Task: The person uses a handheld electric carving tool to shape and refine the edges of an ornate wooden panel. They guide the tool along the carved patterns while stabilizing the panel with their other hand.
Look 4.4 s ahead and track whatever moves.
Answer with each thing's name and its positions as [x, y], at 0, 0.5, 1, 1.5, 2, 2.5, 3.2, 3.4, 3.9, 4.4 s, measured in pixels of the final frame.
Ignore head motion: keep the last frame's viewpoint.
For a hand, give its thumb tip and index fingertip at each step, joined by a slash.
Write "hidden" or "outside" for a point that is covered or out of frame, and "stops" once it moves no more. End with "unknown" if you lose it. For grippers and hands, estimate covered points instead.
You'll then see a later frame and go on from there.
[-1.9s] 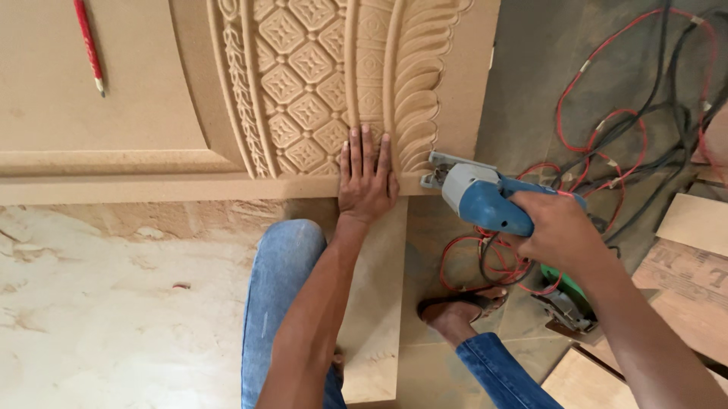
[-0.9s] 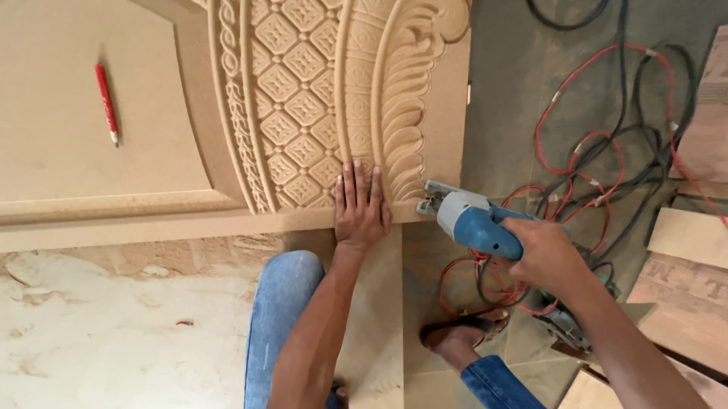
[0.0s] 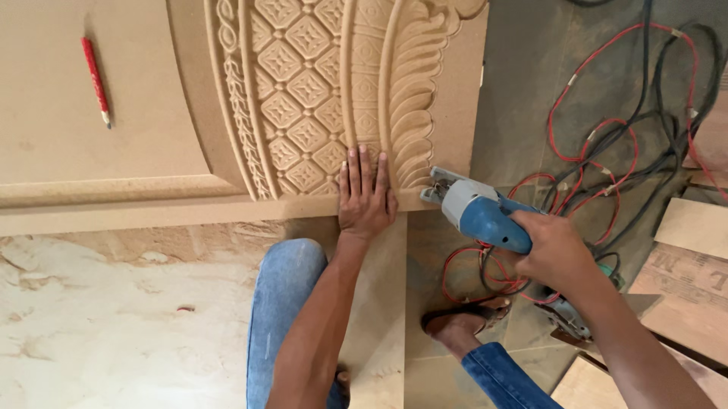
left hand: [391, 187]/[382, 153] [390, 188]/[381, 154] [390, 188]/[381, 154] [389, 189]/[381, 155] [389, 189]/[382, 155] [389, 188]/[381, 155] [389, 188]/[381, 154] [388, 187]/[380, 154] [388, 188]/[380, 154] [382, 170]/[379, 134]
right hand: [513, 254]/[506, 225] [504, 256]/[500, 224] [516, 259]/[507, 225] [506, 258]/[505, 228] [503, 260]/[505, 229] [503, 262]/[502, 230] [505, 262]/[503, 236] [503, 264]/[503, 238] [488, 262]/[494, 241] [495, 277]/[498, 248]

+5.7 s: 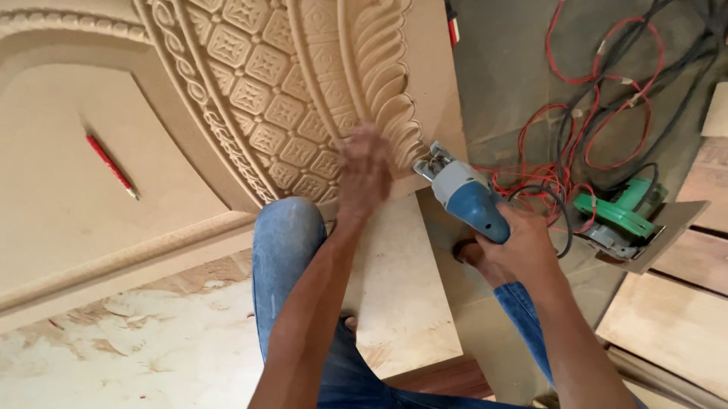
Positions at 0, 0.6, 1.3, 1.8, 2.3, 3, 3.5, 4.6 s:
left hand: [384, 159]/[386, 134] [404, 168]/[405, 159] [400, 171]/[404, 156] [400, 169]/[405, 151] [401, 168]/[406, 148] [401, 169]/[407, 147] [401, 168]/[406, 147] [394, 160]/[374, 125]
right hand: [476, 231]/[492, 214] [471, 229]/[486, 216] [458, 228]/[472, 221] [453, 225]/[468, 215] [453, 220]/[466, 220] [448, 224]/[461, 227] [452, 222]/[469, 224] [452, 221]/[467, 216]

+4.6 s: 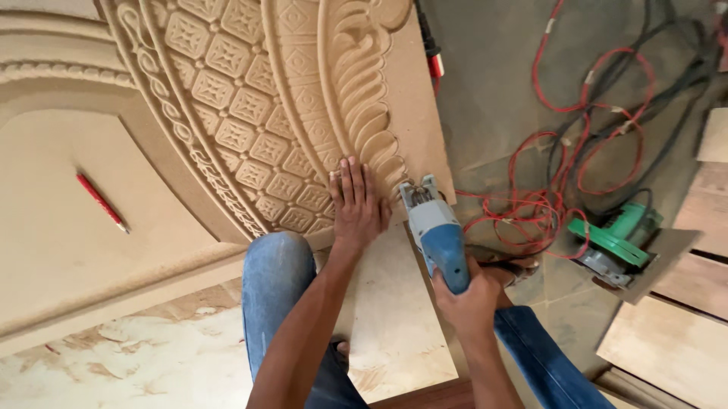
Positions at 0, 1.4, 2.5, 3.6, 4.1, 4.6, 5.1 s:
blue and grey electric jigsaw: [437, 233] [440, 233] [443, 229] [447, 227] [449, 224] [450, 221] [451, 219]
right hand: [435, 266]/[452, 260] [442, 269]/[456, 265] [449, 269]/[467, 263] [461, 269]/[473, 245] [465, 268]/[476, 245] [469, 261]/[476, 236] [472, 257]/[479, 237]

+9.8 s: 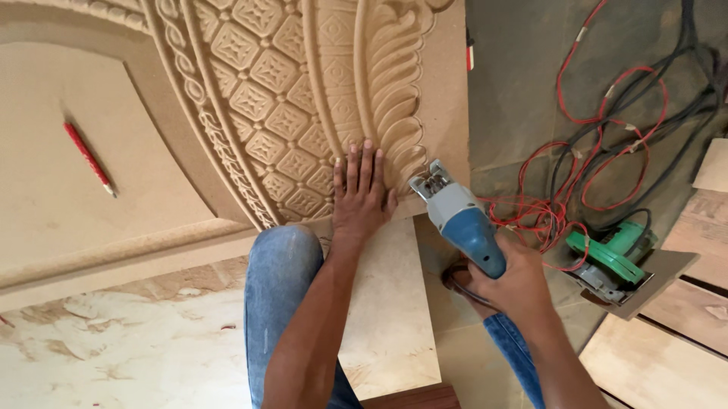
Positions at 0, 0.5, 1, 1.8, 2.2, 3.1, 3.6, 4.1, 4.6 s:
right hand: [470, 264]/[486, 245] [469, 261]/[481, 247] [466, 260]/[480, 251] [452, 260]/[465, 256] [449, 258]/[463, 245] [446, 255]/[459, 250] [445, 255]/[460, 250] [446, 256]/[458, 254] [445, 254]/[460, 249]

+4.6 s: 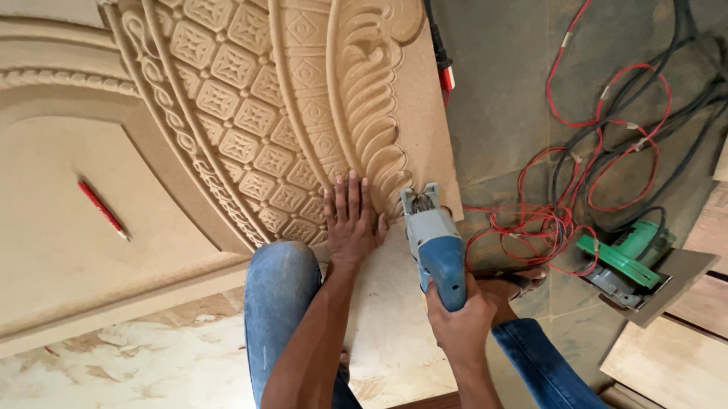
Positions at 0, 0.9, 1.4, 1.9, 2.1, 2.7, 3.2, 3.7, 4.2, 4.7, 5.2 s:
blue and grey electric jigsaw: [436, 243] [439, 240] [443, 239] [439, 236] [441, 234] [441, 234] [441, 235] [447, 232] [450, 234] [445, 231] [445, 229]
right hand: [430, 280]/[445, 273] [441, 279]/[457, 278] [448, 278]/[465, 274] [445, 277]/[461, 269] [447, 277]/[461, 266] [449, 278]/[465, 272] [455, 276]/[467, 258] [464, 273]/[477, 256] [470, 272]/[481, 257] [468, 268]/[473, 249] [468, 266]/[471, 243]

